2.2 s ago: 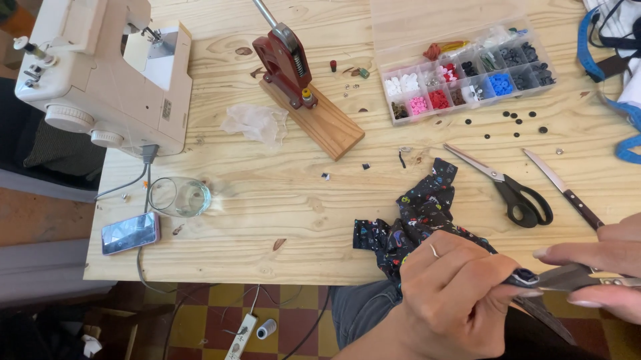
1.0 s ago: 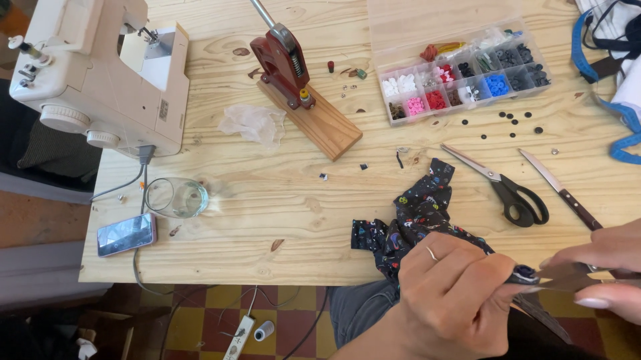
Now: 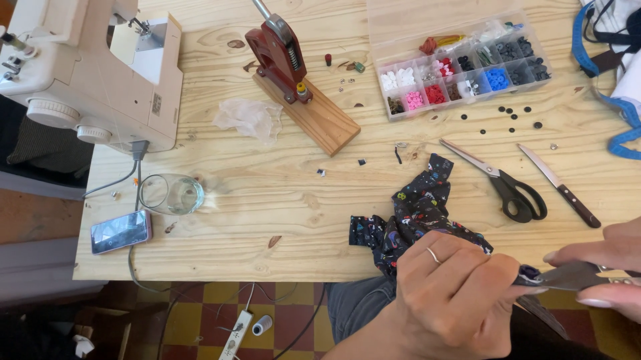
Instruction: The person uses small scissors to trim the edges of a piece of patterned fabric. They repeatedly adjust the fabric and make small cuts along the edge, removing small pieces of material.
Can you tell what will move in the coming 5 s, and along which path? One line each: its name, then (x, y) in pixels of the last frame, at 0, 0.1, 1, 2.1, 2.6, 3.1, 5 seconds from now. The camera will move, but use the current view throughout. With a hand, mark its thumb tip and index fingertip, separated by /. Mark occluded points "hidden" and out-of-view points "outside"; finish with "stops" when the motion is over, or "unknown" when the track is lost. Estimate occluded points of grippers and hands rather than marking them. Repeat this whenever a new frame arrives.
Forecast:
small metal thread snips: (580, 276) (581, 276) (596, 274) hidden hidden (602, 281) (613, 225)
left hand: (513, 278)/(503, 272) (508, 277)/(503, 274) (528, 289)/(511, 274) (517, 278)/(504, 276) (533, 289)/(514, 274) (535, 291)/(510, 272) (511, 263)/(502, 260)

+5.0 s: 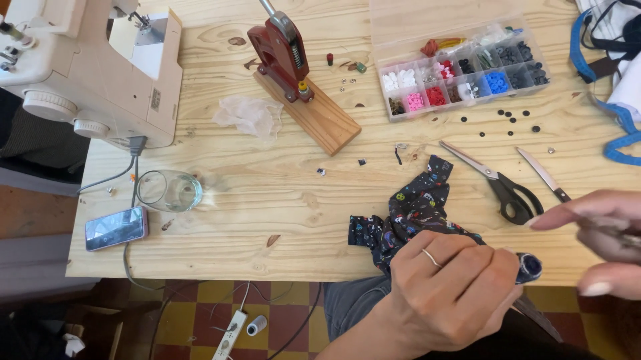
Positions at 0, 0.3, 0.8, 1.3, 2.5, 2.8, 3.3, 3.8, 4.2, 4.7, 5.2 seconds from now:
small metal thread snips: (611, 230) (592, 229) (579, 268) (564, 269) (560, 263) (567, 265) stops
left hand: (516, 266)/(505, 263) (504, 254)/(501, 259) (489, 244)/(480, 267) (499, 255)/(476, 291) (495, 248)/(477, 290) (507, 257)/(481, 288) (511, 258)/(486, 291) (515, 265)/(481, 291) (509, 260)/(479, 295) (521, 263)/(483, 292) (511, 255)/(484, 293)
right hand: (569, 288)/(534, 223) (548, 238)/(521, 234) (568, 283)/(534, 249) (544, 290)/(562, 281) (548, 281)/(554, 267) (546, 287)/(566, 278) (551, 286)/(562, 278) (552, 285)/(552, 267) (554, 284)/(546, 254) (554, 282)/(558, 255) (555, 285)/(558, 250)

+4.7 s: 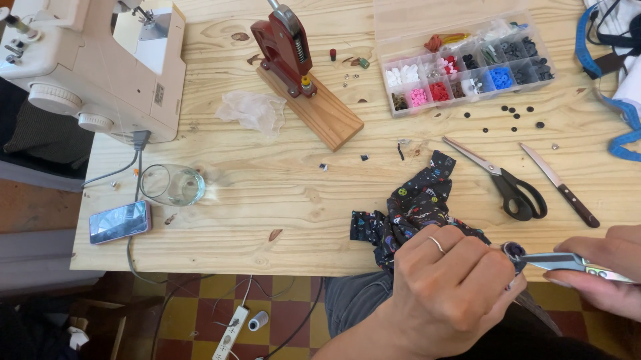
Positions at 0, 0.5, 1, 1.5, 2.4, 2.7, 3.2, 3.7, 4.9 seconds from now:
black patterned fabric garment: (419, 212) (419, 211) (417, 211) (417, 211) (416, 202) (433, 224) (428, 215) (432, 229) (424, 216)
small metal thread snips: (571, 263) (572, 262) (568, 260) (573, 261) (541, 216) (516, 200) (476, 180) (505, 189) (498, 135)
left hand: (521, 253)/(483, 283) (512, 246)/(484, 284) (504, 242)/(482, 282) (502, 244)/(485, 286) (497, 232)/(491, 214) (444, 215)/(437, 202) (434, 209)/(419, 162) (427, 219)/(407, 173) (442, 110)/(404, 147)
right hand: (556, 277)/(560, 251) (556, 280)/(560, 246) (555, 279)/(554, 247) (561, 278)/(553, 268) (512, 257)/(488, 203) (468, 227)/(472, 221) (452, 211)/(449, 181) (474, 231)/(471, 215) (476, 162)/(488, 158)

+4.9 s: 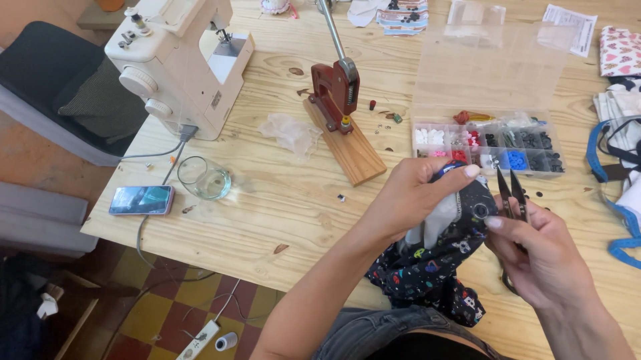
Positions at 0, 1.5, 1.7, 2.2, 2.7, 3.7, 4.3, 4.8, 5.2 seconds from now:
black patterned fabric garment: (438, 255) (436, 246) (440, 260) (444, 258) (450, 264) (447, 263) (446, 263) (448, 271) (436, 258)
small metal thread snips: (513, 203) (532, 229) (542, 238) (546, 228) (563, 231) (524, 262) (532, 264) (518, 260) (546, 293)
left hand: (474, 168)/(436, 190) (483, 259)/(463, 210) (476, 243)/(469, 227) (483, 253)/(477, 228) (480, 266)/(477, 248) (475, 266)/(469, 259) (480, 268)/(472, 247) (468, 252)/(463, 246) (451, 281)/(453, 288)
right hand: (490, 221)/(501, 221) (486, 237)/(504, 238) (488, 245)/(508, 248) (492, 249)/(512, 231) (494, 250)/(526, 234) (518, 269)/(502, 271) (524, 279)/(516, 268) (470, 267)/(478, 249) (487, 312)/(485, 263)

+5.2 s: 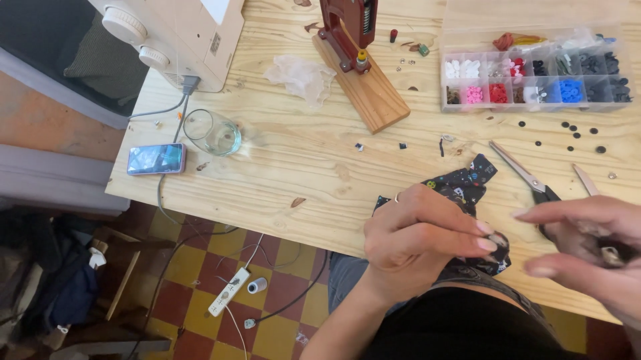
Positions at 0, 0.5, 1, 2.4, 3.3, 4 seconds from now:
black patterned fabric garment: (463, 210) (478, 221) (476, 243) (443, 230) (443, 237) (446, 232)
small metal thread snips: (599, 246) (617, 271) (575, 228) (498, 284) (560, 307) (561, 305)
left hand: (481, 236)/(483, 245) (484, 247)/(484, 269) (499, 216)/(483, 203) (390, 240)/(394, 231) (390, 260)/(389, 253) (384, 221)/(390, 223)
right hand: (520, 267)/(521, 212) (619, 308)/(553, 258) (564, 243)/(541, 222) (455, 285)/(455, 257) (502, 275)/(503, 252) (498, 266)/(503, 254)

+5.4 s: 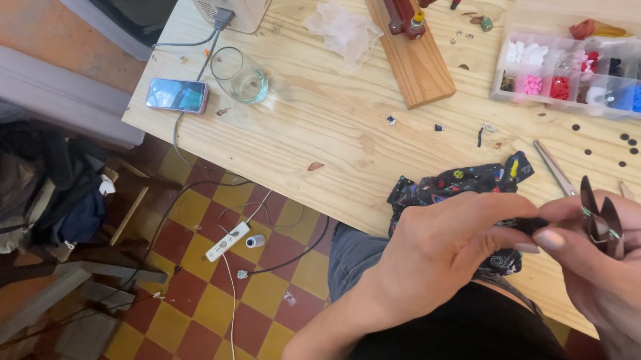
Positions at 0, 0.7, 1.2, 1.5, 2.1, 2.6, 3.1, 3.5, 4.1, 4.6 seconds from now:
black patterned fabric garment: (479, 205) (497, 215) (510, 217) (513, 217) (510, 217) (505, 219) (501, 225) (494, 222) (497, 222) (497, 227)
small metal thread snips: (601, 222) (623, 202) (604, 222) (600, 228) (598, 225) (618, 205) (594, 207) (604, 209) (585, 211) (579, 217)
left hand: (513, 233)/(529, 210) (518, 207)/(521, 218) (531, 226)/(539, 200) (538, 230)/(544, 203) (540, 233)/(547, 205) (535, 217)/(537, 206) (531, 188)/(522, 212) (528, 180)/(525, 203) (531, 189)/(527, 203) (540, 194)/(524, 215)
right hand: (545, 233)/(545, 210) (580, 216)/(564, 208) (608, 235)/(577, 246) (593, 241)/(574, 245) (583, 234)/(573, 242) (618, 218)/(588, 228) (531, 214)/(556, 220) (599, 218)/(556, 221) (570, 223)/(553, 219) (577, 226)/(552, 211)

